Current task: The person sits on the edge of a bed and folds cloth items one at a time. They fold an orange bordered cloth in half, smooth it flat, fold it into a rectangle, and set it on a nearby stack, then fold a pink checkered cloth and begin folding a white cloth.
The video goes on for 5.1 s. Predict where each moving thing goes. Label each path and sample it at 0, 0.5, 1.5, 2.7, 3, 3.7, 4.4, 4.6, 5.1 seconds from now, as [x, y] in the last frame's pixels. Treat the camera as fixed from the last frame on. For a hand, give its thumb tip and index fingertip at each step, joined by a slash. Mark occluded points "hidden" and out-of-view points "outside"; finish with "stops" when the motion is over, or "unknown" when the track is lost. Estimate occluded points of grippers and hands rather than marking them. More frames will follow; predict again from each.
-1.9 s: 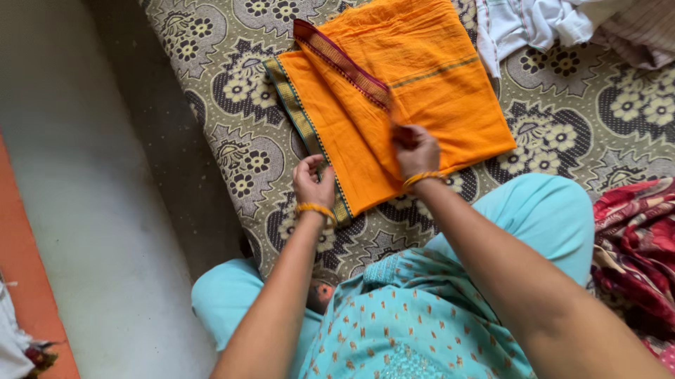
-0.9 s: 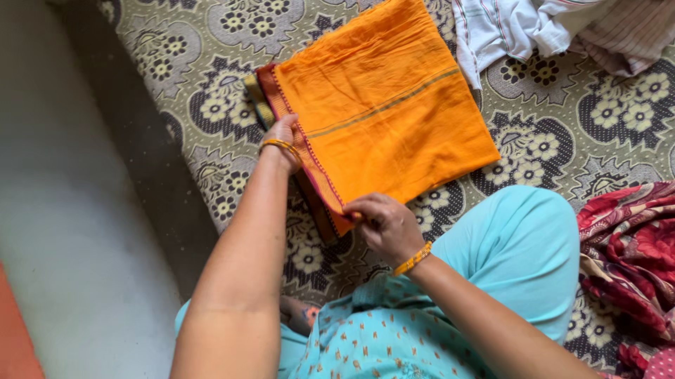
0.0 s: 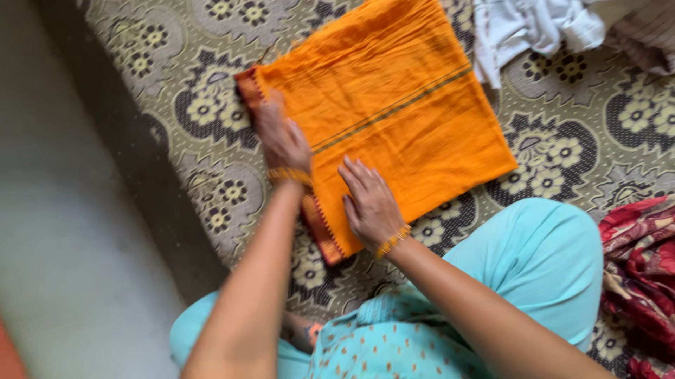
orange bordered cloth: [380, 121] [371, 132] [373, 137] [333, 139] [318, 163] [319, 155] [307, 158] [311, 161] [317, 158]
left hand: [289, 119]/[274, 88] [310, 140]/[282, 114] [326, 118]/[303, 85] [262, 133]/[290, 135] [256, 130]/[266, 127] [263, 129]/[233, 94] [360, 176]/[369, 146] [350, 148]/[357, 110] [274, 51]/[270, 19]
right hand: [343, 198]/[340, 171] [459, 121]/[480, 92] [353, 128]/[362, 83] [350, 223]/[342, 204] [341, 266]/[328, 239] [322, 249]/[322, 229] [354, 228]/[366, 171] [363, 230]/[362, 151] [370, 203]/[361, 143]

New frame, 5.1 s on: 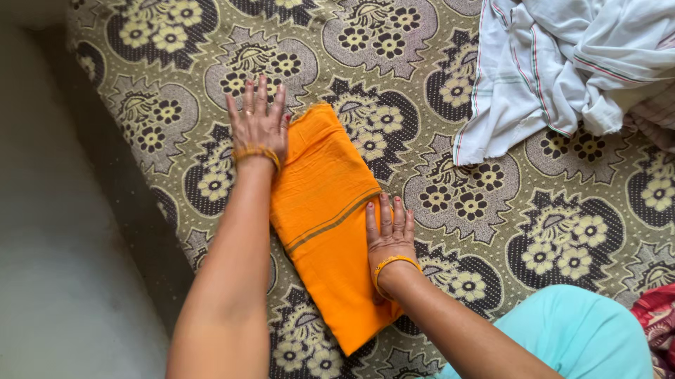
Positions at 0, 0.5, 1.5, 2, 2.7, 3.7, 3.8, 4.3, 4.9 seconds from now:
orange bordered cloth: [329, 221] [326, 216] [330, 202] [278, 218] [148, 323] outside outside outside outside
left hand: [286, 114]/[283, 84] [282, 170]/[268, 139] [344, 349]/[334, 299] [270, 330]/[264, 294] outside outside outside outside outside
right hand: [386, 268]/[375, 205] [383, 278]/[374, 200] [392, 282]/[405, 263] [294, 288]/[301, 263] [82, 275]/[98, 278] outside outside outside outside

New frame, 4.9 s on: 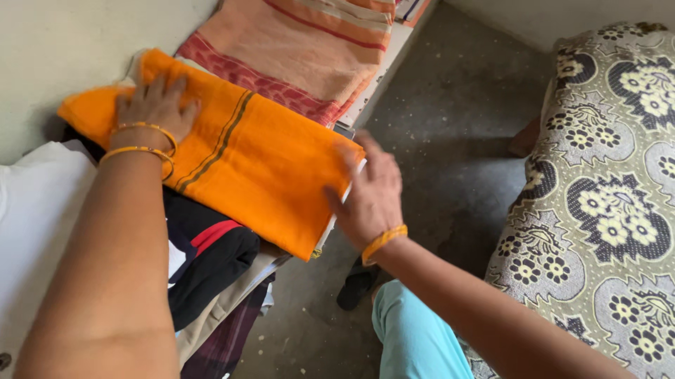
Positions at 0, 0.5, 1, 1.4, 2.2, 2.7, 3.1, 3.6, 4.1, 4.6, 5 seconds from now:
orange bordered cloth: [219, 149] [215, 135] stops
left hand: [194, 108]/[178, 77] [304, 77]/[319, 20] [494, 189]/[533, 130] [655, 309]/outside outside outside outside [555, 324]/[551, 294] [591, 359]/[594, 328] [645, 356]/[651, 329] outside/[655, 348]
right hand: [329, 192]/[341, 149] [350, 188]/[365, 136] [533, 209]/[594, 169] outside outside outside outside outside [633, 361]/[639, 364] [665, 330]/[674, 332] outside

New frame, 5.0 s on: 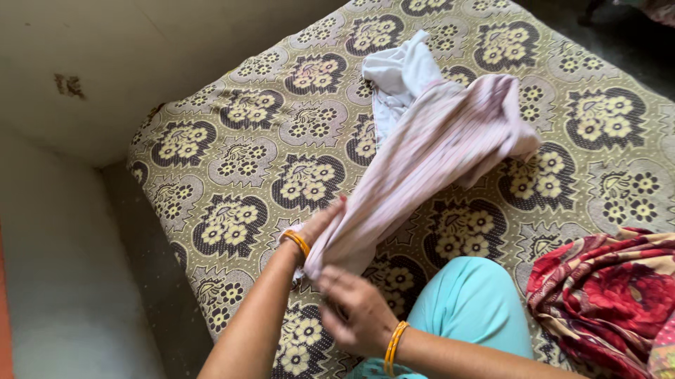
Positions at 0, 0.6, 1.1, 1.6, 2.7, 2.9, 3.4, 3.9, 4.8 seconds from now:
pink checkered cloth: [417, 163] [380, 232] [370, 257] [370, 278] [315, 278] [312, 266] [225, 309] [309, 268] [344, 280]
left hand: [342, 207]/[345, 218] [288, 242]/[303, 229] [272, 280]/[271, 273] [230, 260]/[241, 252] [232, 233]/[220, 233] [227, 250]/[221, 251] outside [204, 262]/[197, 252] [269, 268]/[275, 267]
right hand: [327, 308]/[314, 278] [290, 233]/[289, 217] [322, 298]/[328, 266] [329, 238]/[330, 225] [258, 151]/[256, 150] [294, 118]/[293, 112] [286, 132]/[291, 139] [310, 203]/[313, 204] [265, 269]/[268, 262]

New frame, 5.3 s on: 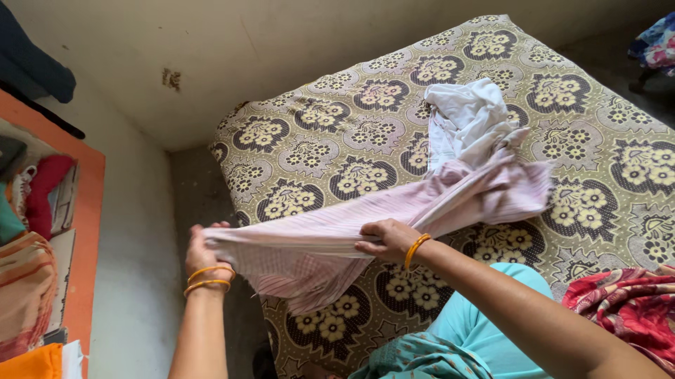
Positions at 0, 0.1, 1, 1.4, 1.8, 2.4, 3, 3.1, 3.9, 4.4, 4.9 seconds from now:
pink checkered cloth: [374, 226] [369, 227] [368, 231] [381, 226] [381, 231] [343, 239] [368, 230] [369, 231] [356, 234] [331, 221] [321, 248]
left hand: [195, 231]/[210, 228] [179, 255]/[197, 241] [235, 213]/[241, 216] [281, 225]/[286, 226] [344, 255]/[345, 251] [221, 229]/[229, 229] [349, 246]/[349, 249] [330, 234]/[343, 234] [318, 259]/[298, 248] [280, 236]/[292, 207] [257, 209]/[250, 206]
right hand: [357, 247]/[366, 245] [368, 249]/[378, 248] [356, 234]/[364, 230] [335, 259]/[334, 252] [341, 246]/[346, 239] [351, 251]/[355, 246] [334, 275]/[344, 265] [332, 272]/[338, 260] [366, 216]/[377, 227] [343, 165]/[309, 173] [368, 143]/[379, 131]

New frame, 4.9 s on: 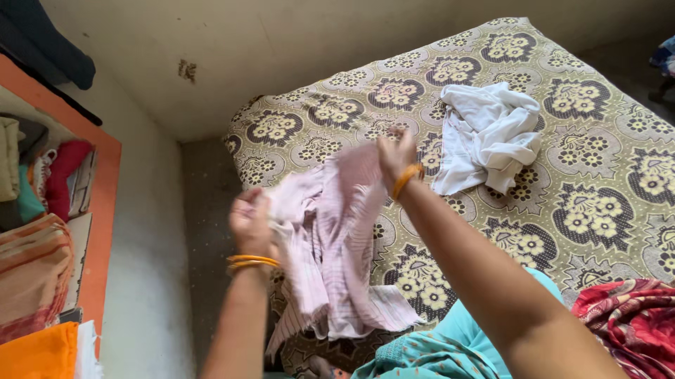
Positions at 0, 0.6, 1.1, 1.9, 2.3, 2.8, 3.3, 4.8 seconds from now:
pink checkered cloth: [329, 242] [336, 247] [338, 247] [344, 251] [340, 256] [342, 260] [379, 215] [390, 265]
left hand: [267, 201]/[260, 197] [356, 264]/[358, 249] [358, 265]/[376, 233] [363, 245]/[364, 232] [356, 242]/[359, 234] [378, 242]/[384, 236] [342, 191]/[345, 194] [362, 214]/[365, 216]
right hand: [379, 139]/[391, 127] [363, 251]/[365, 243] [379, 234]/[374, 229] [364, 253]/[361, 247] [370, 249]/[371, 244] [407, 233]/[403, 227] [485, 34]/[480, 38] [361, 226]/[375, 221]

